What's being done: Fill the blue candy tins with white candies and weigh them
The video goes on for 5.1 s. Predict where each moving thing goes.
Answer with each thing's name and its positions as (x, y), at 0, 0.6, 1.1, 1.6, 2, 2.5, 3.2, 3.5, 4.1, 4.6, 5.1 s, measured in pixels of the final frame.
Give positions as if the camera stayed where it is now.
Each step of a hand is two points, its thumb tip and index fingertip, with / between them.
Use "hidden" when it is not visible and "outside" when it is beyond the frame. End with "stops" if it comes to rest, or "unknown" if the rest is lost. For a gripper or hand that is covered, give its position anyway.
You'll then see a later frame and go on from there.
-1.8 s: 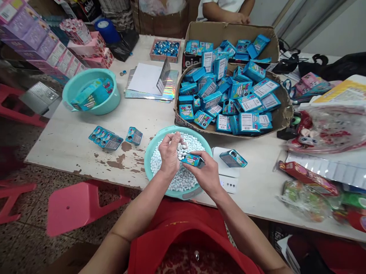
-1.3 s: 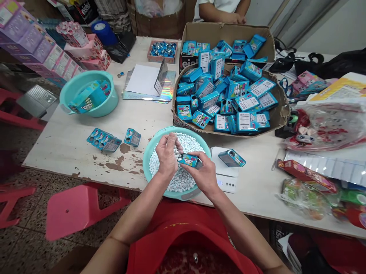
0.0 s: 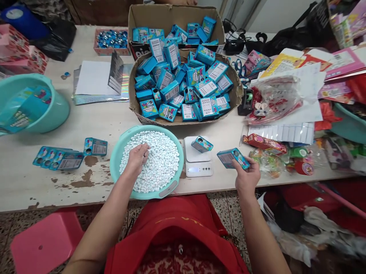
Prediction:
blue candy tin: (233, 158) (229, 166) (229, 166) (229, 166) (229, 166) (220, 157) (200, 150) (200, 150) (201, 150) (178, 150) (159, 148)
blue candy tin: (202, 145) (202, 145) (182, 149) (167, 154) (117, 155) (83, 169) stops
left hand: (150, 142)/(149, 148) (153, 150)/(154, 153) (142, 145)/(151, 145) (145, 151)/(147, 146) (115, 162)/(104, 152) (86, 169)/(71, 167) (142, 156)/(143, 153) (154, 154)/(155, 152) (159, 155)/(161, 152) (154, 140)/(164, 139) (147, 157)/(148, 139)
right hand: (232, 160)/(242, 158) (202, 149)/(212, 143) (177, 154)/(180, 144) (161, 159)/(163, 148) (197, 154)/(213, 139) (216, 158)/(223, 155) (229, 157)/(227, 153) (224, 156)/(221, 154) (201, 154)/(207, 147) (176, 156)/(178, 146) (160, 154)/(164, 142)

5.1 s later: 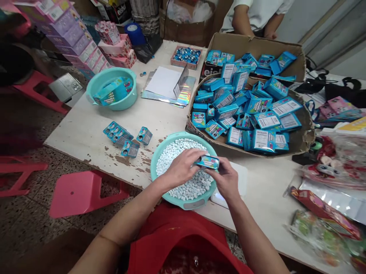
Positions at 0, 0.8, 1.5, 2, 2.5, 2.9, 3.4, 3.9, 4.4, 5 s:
blue candy tin: (208, 161) (156, 128) stops
blue candy tin: (214, 129) (212, 127) (230, 166) (277, 234) (285, 224) (222, 179) (199, 173) (201, 169) (200, 167) (207, 169)
left hand: (198, 166)/(205, 150) (165, 136)/(164, 131) (194, 160)/(191, 157) (189, 151)/(188, 155) (182, 149)/(183, 151) (188, 146)/(188, 151) (196, 147)/(192, 153) (196, 140)/(195, 149) (196, 140)/(198, 146) (182, 134)/(189, 141)
right hand: (208, 167)/(213, 157) (205, 132)/(213, 123) (240, 162)/(230, 156) (272, 236)/(278, 236) (283, 223)/(293, 225) (216, 180)/(222, 171) (193, 175)/(198, 168) (192, 168)/(198, 162) (191, 167)/(197, 161) (197, 173)/(206, 162)

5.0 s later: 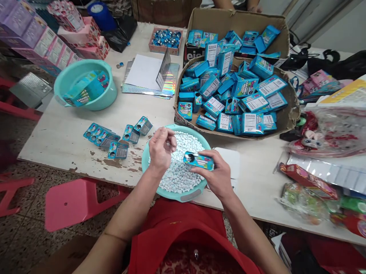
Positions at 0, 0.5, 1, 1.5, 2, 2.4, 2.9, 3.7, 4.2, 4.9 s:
blue candy tin: (198, 161) (208, 164) (191, 165) (194, 164) (194, 166) (195, 166) (199, 165) (238, 160) (234, 161) (234, 161)
blue candy tin: (206, 123) (206, 123) (206, 123) (206, 123) (206, 123) (206, 123) (206, 123) (210, 122) (217, 119) (201, 183)
left hand: (167, 128)/(176, 135) (190, 153)/(186, 152) (180, 142)/(178, 146) (183, 137)/(182, 146) (188, 139)/(186, 150) (190, 137)/(190, 150) (173, 134)/(175, 144) (202, 124)/(210, 118) (207, 126)/(211, 117) (185, 149)/(178, 147)
right hand: (189, 166)/(197, 154) (199, 166)/(208, 157) (181, 169)/(188, 159) (181, 169)/(189, 158) (183, 168)/(191, 158) (183, 168)/(190, 158) (191, 172)/(199, 160) (233, 160)/(241, 157) (241, 163)/(245, 155) (200, 184)/(203, 174)

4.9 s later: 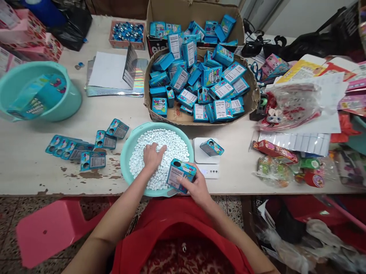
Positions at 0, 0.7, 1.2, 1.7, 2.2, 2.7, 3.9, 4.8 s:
blue candy tin: (181, 175) (165, 162) (167, 159) (170, 158) (170, 156) (173, 155) (168, 159) (172, 160)
left hand: (165, 146)/(159, 145) (147, 138)/(149, 139) (151, 132)/(151, 138) (155, 132)/(154, 133) (160, 132)/(162, 137) (165, 140)/(168, 143) (148, 135)/(150, 142) (158, 133)/(157, 139)
right hand: (179, 177)/(182, 166) (160, 167)/(163, 156) (162, 164)/(165, 153) (163, 162)/(168, 151) (165, 160)/(167, 150) (168, 159)/(172, 149) (163, 164)/(165, 154) (166, 164)/(169, 155)

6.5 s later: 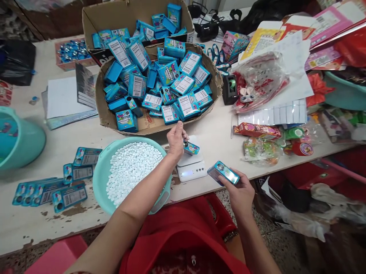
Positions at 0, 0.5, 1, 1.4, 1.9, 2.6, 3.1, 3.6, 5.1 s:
blue candy tin: (192, 148) (192, 148) (192, 148) (192, 148) (192, 148) (166, 164) (166, 166) (191, 150) (184, 146)
blue candy tin: (224, 174) (224, 171) (222, 172) (224, 173) (226, 162) (226, 162) (226, 162) (226, 162) (224, 158)
left hand: (180, 120)/(183, 134) (146, 132)/(148, 147) (125, 161)/(126, 172) (137, 161)/(136, 169) (148, 157)/(149, 157) (138, 151)/(147, 152) (136, 156)/(140, 157) (127, 165)/(129, 164) (184, 152)/(182, 142)
right hand: (221, 176)/(229, 169) (220, 174)/(229, 168) (219, 175)/(228, 168) (221, 176)/(229, 169) (219, 163)/(238, 158) (156, 173)/(160, 162) (158, 175)/(164, 163) (191, 156)/(197, 146) (221, 160)/(229, 156)

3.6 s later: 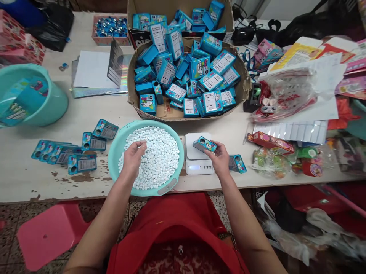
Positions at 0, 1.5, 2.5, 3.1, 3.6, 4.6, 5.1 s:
blue candy tin: (205, 145) (201, 139) (93, 164) stops
blue candy tin: (237, 163) (233, 160) (202, 145) (202, 145) (165, 157) (182, 151) (204, 143)
left hand: (146, 144)/(146, 144) (200, 144)/(200, 134) (125, 152)/(124, 147) (137, 137)/(139, 143) (129, 128)/(135, 143) (141, 129)/(144, 138) (143, 140)/(143, 139)
right hand: (205, 150)/(212, 142) (232, 160)/(240, 159) (229, 157)/(227, 153) (204, 151)/(211, 143) (158, 163)/(161, 151) (180, 155)/(185, 146) (208, 130)/(220, 122)

